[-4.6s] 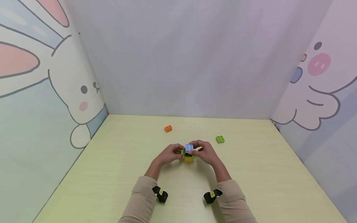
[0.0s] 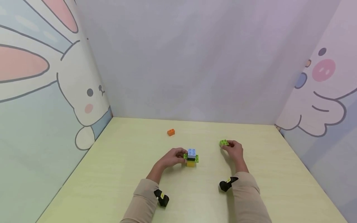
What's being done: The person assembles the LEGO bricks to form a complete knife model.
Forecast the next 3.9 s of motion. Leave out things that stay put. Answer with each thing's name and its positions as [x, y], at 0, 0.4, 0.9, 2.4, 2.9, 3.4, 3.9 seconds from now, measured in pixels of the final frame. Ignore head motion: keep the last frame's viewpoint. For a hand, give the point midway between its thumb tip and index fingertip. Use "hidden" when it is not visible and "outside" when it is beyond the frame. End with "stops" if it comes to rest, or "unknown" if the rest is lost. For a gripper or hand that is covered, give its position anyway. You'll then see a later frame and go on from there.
lime green square LEGO brick: [224, 144] [224, 144] [222, 146] [201, 148] [194, 149] stops
right hand: [227, 145] [227, 145] [225, 147] [203, 150] [196, 150] stops

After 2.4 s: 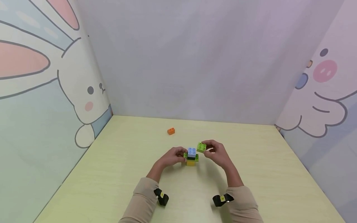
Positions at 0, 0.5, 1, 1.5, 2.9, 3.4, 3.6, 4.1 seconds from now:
lime green square LEGO brick: [201, 147] [194, 148] stops
right hand: [204, 149] [197, 150] [195, 150] stops

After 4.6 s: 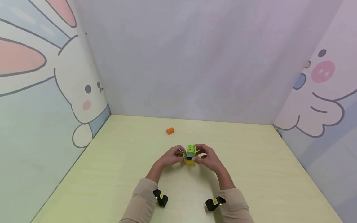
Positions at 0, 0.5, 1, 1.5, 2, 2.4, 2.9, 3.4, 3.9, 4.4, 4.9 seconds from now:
left hand: [185, 158] [185, 158] [185, 158] [185, 158] [185, 158] [185, 157] [180, 154] [174, 151] [168, 141] [167, 134] [168, 130]
right hand: [193, 154] [197, 155] [194, 159] stops

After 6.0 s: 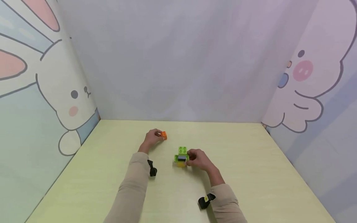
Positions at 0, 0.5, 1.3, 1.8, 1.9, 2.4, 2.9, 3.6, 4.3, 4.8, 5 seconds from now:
orange LEGO brick: [164, 135] [163, 135] [162, 136] [162, 138] [162, 138] [164, 142] [168, 141] [173, 143] [178, 144] [182, 145] [182, 145]
left hand: [162, 136] [161, 136] [160, 138] [160, 140] [160, 141] [163, 143] [166, 143] [172, 145] [178, 145] [182, 146] [183, 146]

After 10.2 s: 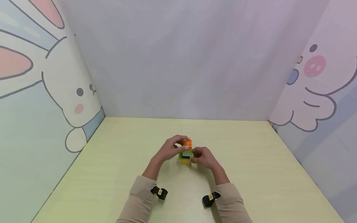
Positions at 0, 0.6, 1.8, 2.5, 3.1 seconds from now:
multicolored LEGO knife assembly: [186, 157] [186, 155] [185, 148] stops
lime green square LEGO brick: [187, 151] [187, 148] [186, 138] stops
orange LEGO brick: [188, 144] [188, 141] [186, 132] stops
left hand: [189, 145] [186, 142] [184, 137] stops
right hand: [190, 159] [189, 157] [189, 148] stops

